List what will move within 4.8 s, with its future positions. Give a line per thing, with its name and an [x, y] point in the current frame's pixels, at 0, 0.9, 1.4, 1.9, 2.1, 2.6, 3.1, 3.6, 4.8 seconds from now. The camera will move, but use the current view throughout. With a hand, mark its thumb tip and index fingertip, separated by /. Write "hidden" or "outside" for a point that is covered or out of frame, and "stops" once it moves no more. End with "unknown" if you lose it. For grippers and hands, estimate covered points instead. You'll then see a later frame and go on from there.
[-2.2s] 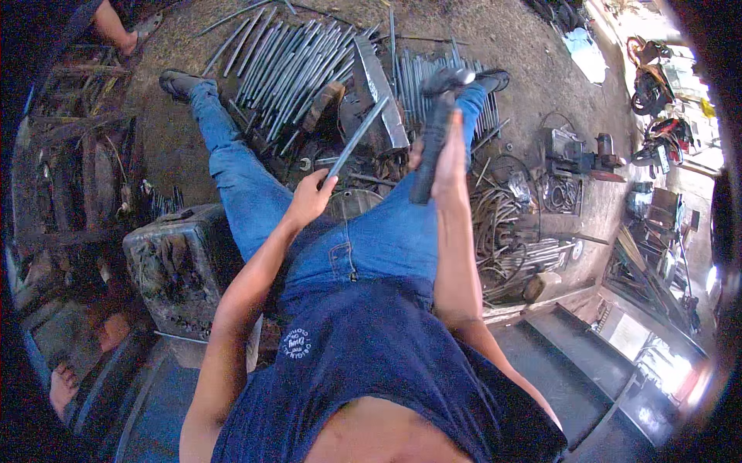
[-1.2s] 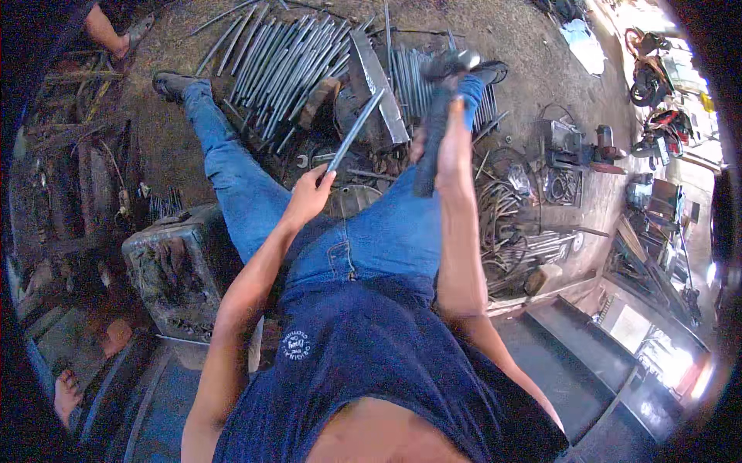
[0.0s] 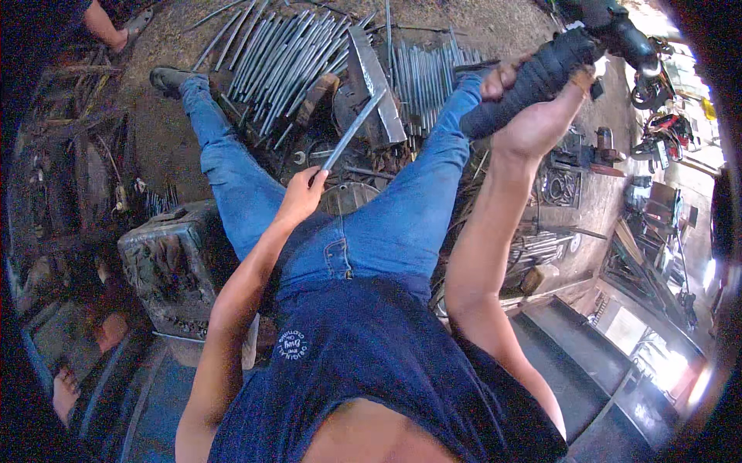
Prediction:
ball-peen hammer with black wrapped handle: [554, 67] [411, 142] [549, 78] [407, 136] [405, 142] [405, 113] [403, 148] [420, 110] [408, 134]
right hand: [582, 80]/[518, 62] [419, 132]/[402, 159] [572, 84]/[515, 76] [422, 124]/[396, 149] [417, 132]/[395, 159] [420, 101]/[397, 125] [414, 140]/[395, 164] [431, 98]/[412, 124] [422, 123]/[399, 148]

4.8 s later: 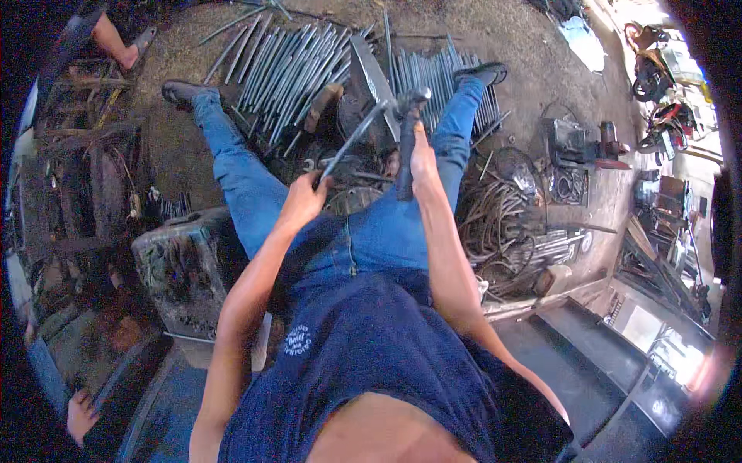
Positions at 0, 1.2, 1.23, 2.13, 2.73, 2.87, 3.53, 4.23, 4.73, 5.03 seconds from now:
ball-peen hammer with black wrapped handle: [408, 134] [405, 151] [404, 150] [401, 145] [499, 78] [398, 125] [445, 119] [405, 154] [512, 78] [396, 122]
right hand: [421, 123]/[400, 148] [414, 141]/[397, 166] [414, 141]/[396, 166] [412, 137]/[391, 162] [506, 82]/[462, 93] [423, 113]/[401, 135] [463, 110]/[433, 134] [416, 145]/[398, 170] [519, 79]/[472, 95] [406, 119]/[385, 146]

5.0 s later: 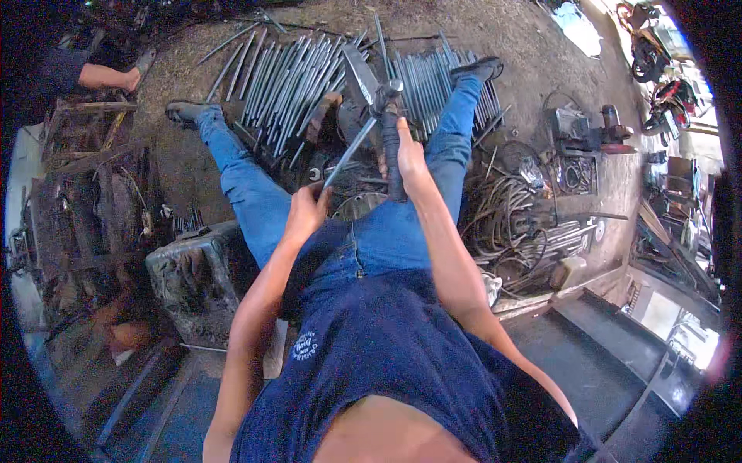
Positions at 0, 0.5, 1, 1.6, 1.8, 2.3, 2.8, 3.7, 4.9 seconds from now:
ball-peen hammer with black wrapped handle: [392, 131] [402, 157] [398, 158] stops
steel rod: [347, 157] [348, 164] [335, 171] [339, 170] [333, 172] [326, 111] [329, 102] [336, 125] [349, 156]
left hand: [327, 197]/[324, 197] [322, 193]/[320, 184] [325, 195]/[329, 193] [337, 178]/[347, 179] [333, 153]/[351, 163] [314, 108]/[344, 104] [334, 109]/[343, 102] [357, 123]/[351, 120] [352, 157]/[356, 154]
right hand: [401, 128]/[383, 156] [401, 147]/[393, 167] [399, 147]/[392, 164] [397, 146]/[390, 164] [401, 146]/[392, 165] [398, 146]/[389, 166] stops

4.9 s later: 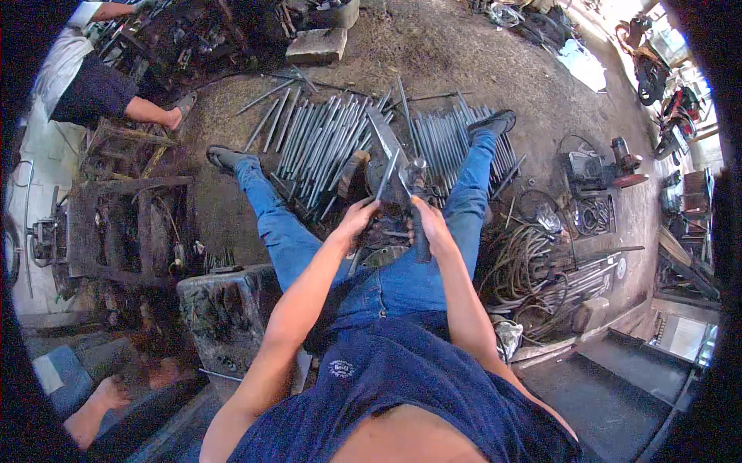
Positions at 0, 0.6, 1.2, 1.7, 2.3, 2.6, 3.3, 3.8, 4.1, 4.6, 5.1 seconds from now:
ball-peen hammer with black wrapped handle: [416, 206] [418, 206] [424, 203] [486, 79] [418, 185] [422, 187] [433, 184] [435, 167] [441, 140] [423, 197] [427, 184]
left hand: [379, 203]/[382, 201] [382, 214]/[387, 215] [379, 218]/[381, 233] [378, 219]/[376, 226] [379, 223]/[379, 233] [377, 223]/[379, 232] [379, 224]/[374, 227] [377, 225]/[374, 223] [377, 224]/[372, 222] [375, 227]/[371, 232] [377, 227]/[378, 236]
right hand: [417, 196]/[410, 213] [418, 197]/[410, 211] [426, 189]/[416, 209] [499, 81]/[458, 104] [425, 170]/[413, 195] [432, 172]/[418, 199] [441, 170]/[426, 195] [448, 152]/[429, 178] [457, 131]/[432, 155] [430, 185]/[419, 206] [439, 169]/[425, 193]

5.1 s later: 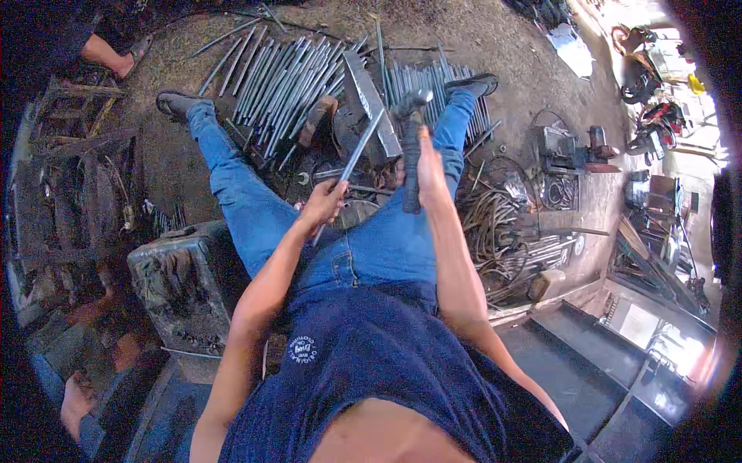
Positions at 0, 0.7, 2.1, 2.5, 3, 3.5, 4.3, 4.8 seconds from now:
ball-peen hammer with black wrapped handle: [412, 141] [405, 149] [437, 120] [394, 136] [409, 149] [396, 140] [515, 92] [405, 167]
left hand: [347, 182]/[346, 192] [342, 180]/[345, 193] [335, 182]/[330, 177] [336, 174]/[332, 169] [333, 183]/[325, 178] [334, 180]/[329, 175] [334, 184]/[321, 179] [331, 184]/[324, 180]
right hand: [428, 127]/[408, 151] [415, 137]/[395, 162] [454, 107]/[426, 134] [407, 119]/[385, 143] [423, 137]/[403, 161] [408, 125]/[389, 148] [535, 91]/[482, 95] [414, 157]/[396, 180]

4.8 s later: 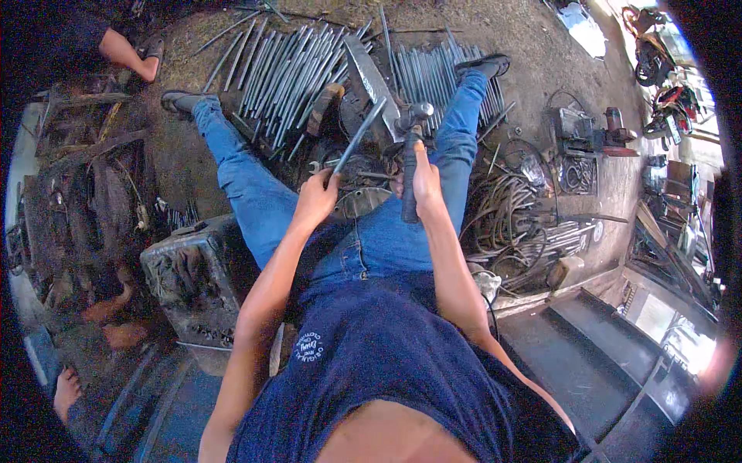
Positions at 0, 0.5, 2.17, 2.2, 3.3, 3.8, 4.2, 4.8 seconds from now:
ball-peen hammer with black wrapped handle: [412, 153] [500, 65] [415, 144] [416, 138] [427, 125] [409, 123] [416, 140] [406, 129]
right hand: [421, 142]/[403, 167] [514, 62]/[468, 73] [425, 133]/[409, 158] [430, 128]/[414, 153] [445, 114]/[422, 141] [421, 119]/[402, 149] [428, 128]/[412, 154] [415, 116]/[399, 145]

